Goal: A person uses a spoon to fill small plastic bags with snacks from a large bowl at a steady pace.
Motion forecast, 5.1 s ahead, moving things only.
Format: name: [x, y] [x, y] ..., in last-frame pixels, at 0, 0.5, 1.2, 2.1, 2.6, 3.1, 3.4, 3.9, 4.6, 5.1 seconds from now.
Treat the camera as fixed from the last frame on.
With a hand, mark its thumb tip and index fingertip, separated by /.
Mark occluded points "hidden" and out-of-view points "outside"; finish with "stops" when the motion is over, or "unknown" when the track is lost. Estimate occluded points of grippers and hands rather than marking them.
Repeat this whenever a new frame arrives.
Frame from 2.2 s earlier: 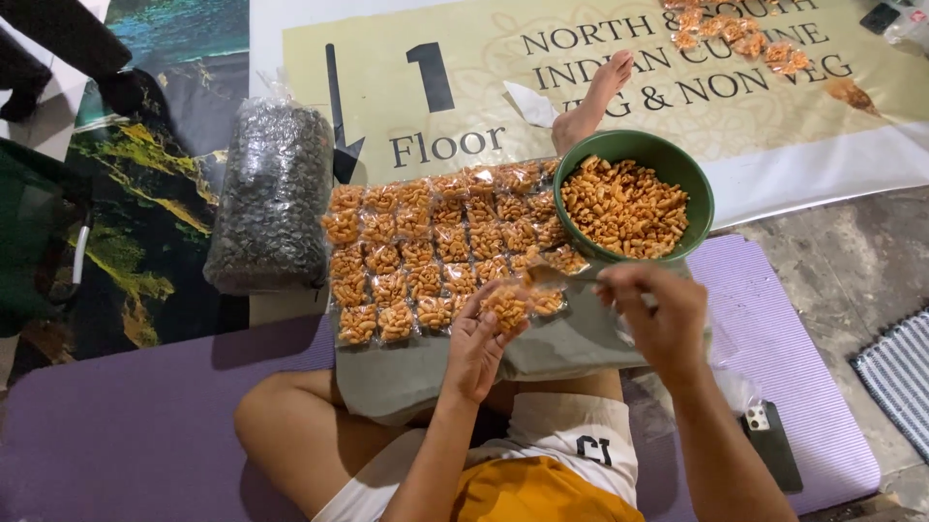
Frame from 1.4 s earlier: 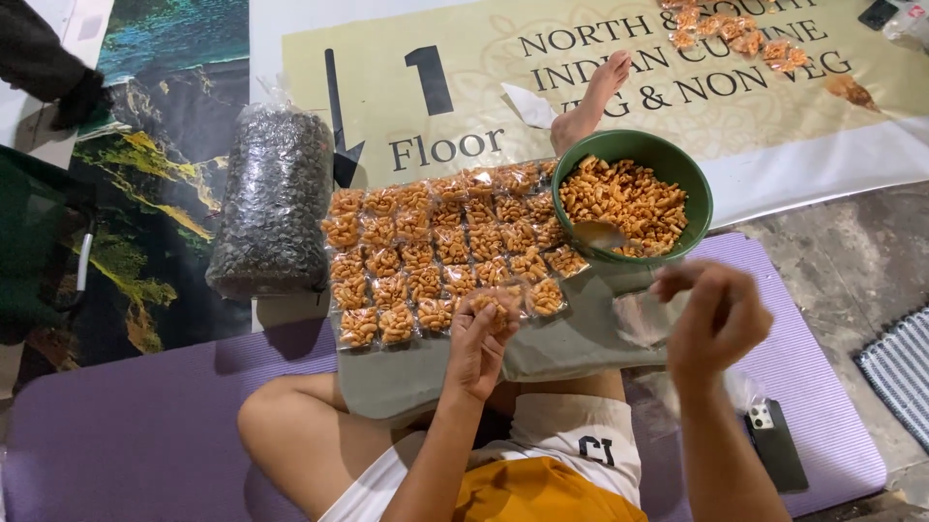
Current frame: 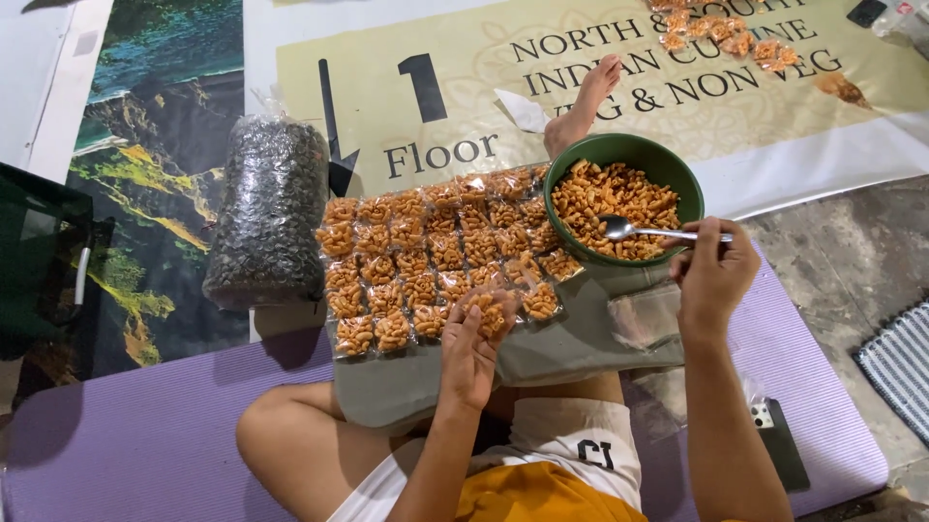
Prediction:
metal spoon: [656, 232] [590, 266] [641, 241] [610, 240] stops
small clear snack bag: [491, 312] [493, 310] [486, 311] [495, 310] [502, 318] [497, 322] [496, 327] [504, 332] [483, 319] [467, 315]
left hand: [474, 307]/[481, 289] [478, 305]/[484, 287] [476, 309]/[476, 286] [484, 304]/[491, 288] [499, 307]/[496, 295] [477, 302]/[481, 295] [478, 305]/[485, 302] [482, 324]/[491, 317] [473, 318]/[472, 306] [458, 313]/[455, 303]
right hand: [717, 220]/[692, 229] [651, 244]/[628, 262] [700, 250]/[675, 252] [511, 317]/[508, 293] [516, 306]/[511, 306] [508, 308]/[501, 307] [512, 311]/[501, 304] [514, 326]/[500, 311] [514, 313]/[490, 304] [476, 321]/[476, 303]

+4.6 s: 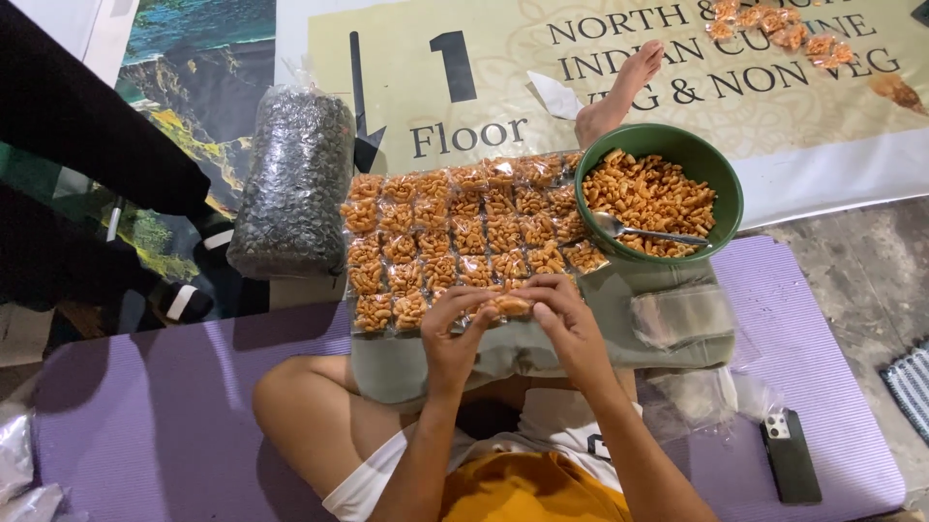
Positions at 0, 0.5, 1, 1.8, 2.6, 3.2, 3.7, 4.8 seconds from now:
small clear snack bag: [507, 306] [490, 301] [468, 285] [496, 205] stops
left hand: [497, 305]/[496, 293] [481, 299]/[479, 288] [456, 280]/[445, 270] [455, 311]/[452, 293] [453, 311]/[450, 295] [457, 312]/[456, 298] [457, 319]/[457, 301] [460, 319]/[462, 307]
right hand: [538, 302]/[514, 292] [498, 308]/[500, 290] [482, 287]/[480, 276] [480, 204]/[485, 197] [476, 205]/[484, 191] [517, 269]/[516, 262] [655, 361]/[666, 319] [679, 354]/[679, 345]

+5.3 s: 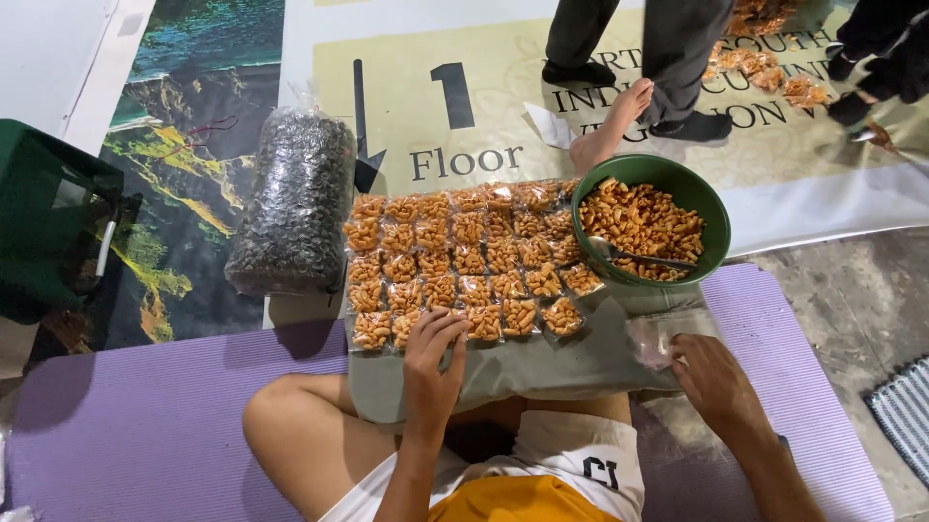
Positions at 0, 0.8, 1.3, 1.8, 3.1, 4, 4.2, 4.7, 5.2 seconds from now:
small clear snack bag: hidden hidden hidden hidden [683, 312] [596, 319] [590, 320] [581, 316] [580, 319]
left hand: [466, 339]/[469, 324] [646, 413]/[656, 375] [649, 404]/[668, 360] [651, 399]/[661, 352] [649, 386]/[655, 359] [578, 321]/[583, 323] [568, 323]/[573, 325] [548, 317]/[554, 309] [555, 319]/[556, 321]
right hand: [673, 366]/[674, 356] [661, 367]/[670, 365] [673, 368]/[668, 360] [677, 356]/[675, 357] [754, 300]/[747, 307] [652, 305]/[617, 289] [625, 292]/[613, 298] [619, 289]/[609, 288] [612, 293]/[620, 262]

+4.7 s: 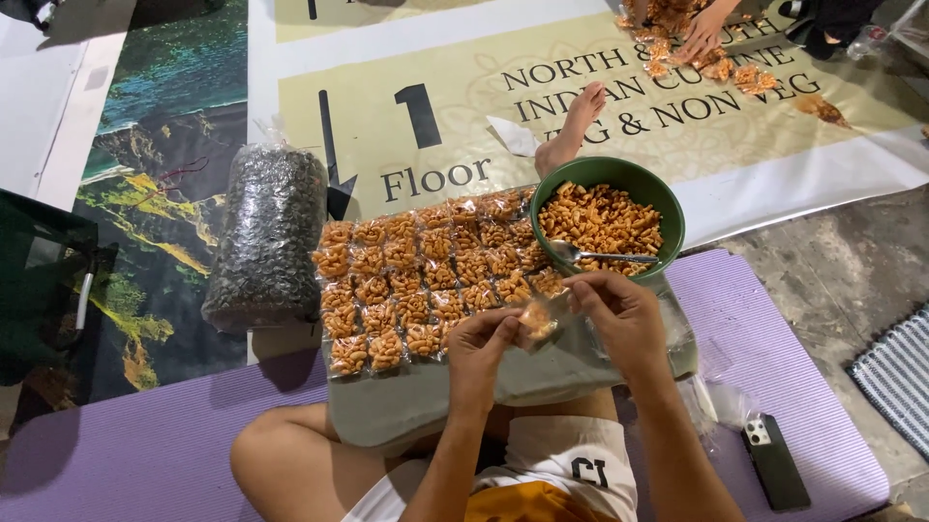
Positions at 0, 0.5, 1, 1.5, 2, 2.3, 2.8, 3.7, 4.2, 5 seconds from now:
metal spoon: [599, 255] [599, 255] [599, 255] [599, 255] [599, 255] [599, 255] [599, 255] [599, 255] [601, 252] [600, 231]
small clear snack bag: [546, 315] [544, 318] [546, 312] [546, 310] [542, 312] [541, 313] [545, 311] [542, 322] [532, 342] [530, 343]
left hand: [515, 319]/[520, 311] [520, 321]/[522, 323] [507, 309]/[524, 313] [522, 314]/[518, 316] [517, 312]/[513, 316] [524, 316]/[517, 315] [520, 314]/[518, 308] [503, 333]/[500, 331] [497, 343]/[494, 340] [497, 342]/[493, 342]
right hand: [578, 285]/[568, 285] [570, 289]/[574, 259] [576, 287]/[573, 287] [573, 279]/[564, 291] [548, 303]/[553, 288] [556, 298]/[557, 299] [568, 288]/[565, 290] [648, 251]/[660, 246] [635, 255]/[655, 242] [628, 216]/[631, 214]

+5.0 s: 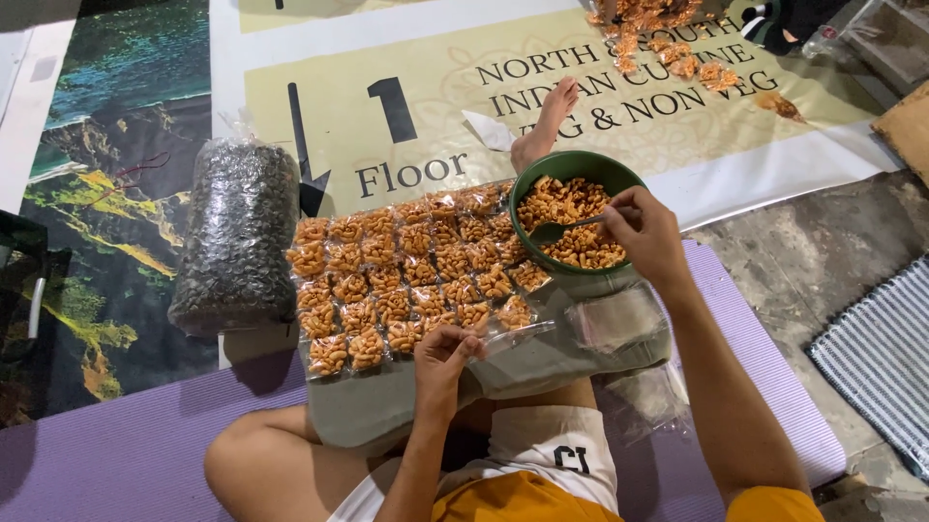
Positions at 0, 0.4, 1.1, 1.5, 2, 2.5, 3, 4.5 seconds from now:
metal spoon: [578, 225] [605, 217] [619, 229] [603, 227] [615, 226] [573, 257] [558, 261] hidden
small clear snack bag: [511, 336] [511, 337] [508, 329] [505, 328] [497, 314] [490, 302] [488, 304] [481, 309]
left hand: [478, 337]/[474, 336] [476, 339]/[473, 340] [473, 338]/[471, 339] [470, 337]/[470, 338] [463, 328]/[462, 331] [470, 319]/[469, 318] [471, 321]/[474, 320] [465, 317]/[465, 314]
right hand: [604, 210]/[607, 208] [634, 195]/[623, 204] [658, 209]/[639, 218] [637, 206]/[620, 215] [665, 207]/[647, 213] [626, 233]/[609, 246] [605, 240]/[590, 250] [541, 345]/[545, 341]

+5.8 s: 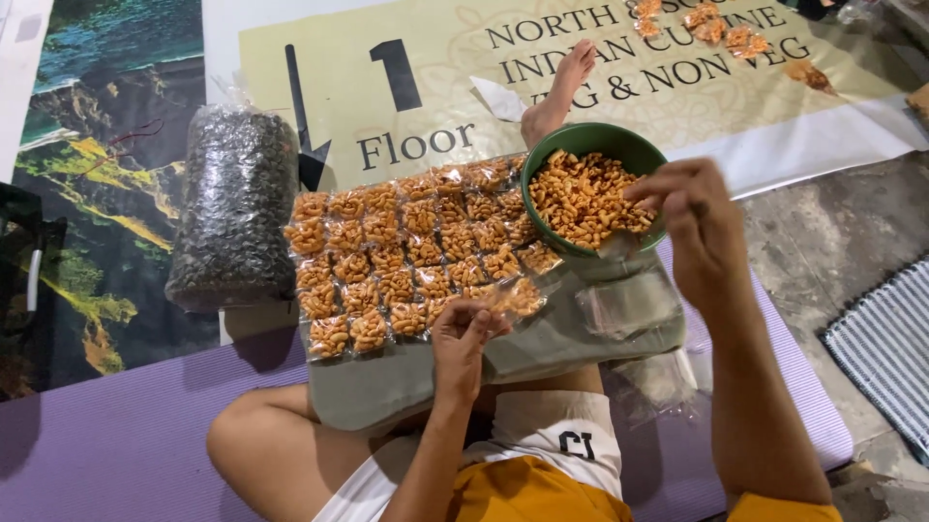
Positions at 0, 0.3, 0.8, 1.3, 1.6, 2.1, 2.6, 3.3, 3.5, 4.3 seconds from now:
metal spoon: [639, 232] [630, 193] [618, 204] [606, 189] [602, 187] [620, 199] [580, 244] [640, 214] [642, 211] [606, 220]
small clear snack bag: [505, 300] [511, 304] [500, 303] [499, 302] [499, 301] [495, 290] [497, 285] [493, 285] [493, 287] [494, 295]
right hand: [677, 196]/[626, 194] [661, 164]/[644, 174] [650, 185]/[631, 200] [634, 164]/[622, 176] [634, 160]/[621, 173] [668, 164]/[649, 182] [600, 221]/[598, 233] [694, 204]/[668, 217] [676, 196]/[661, 209] [638, 193]/[623, 210]

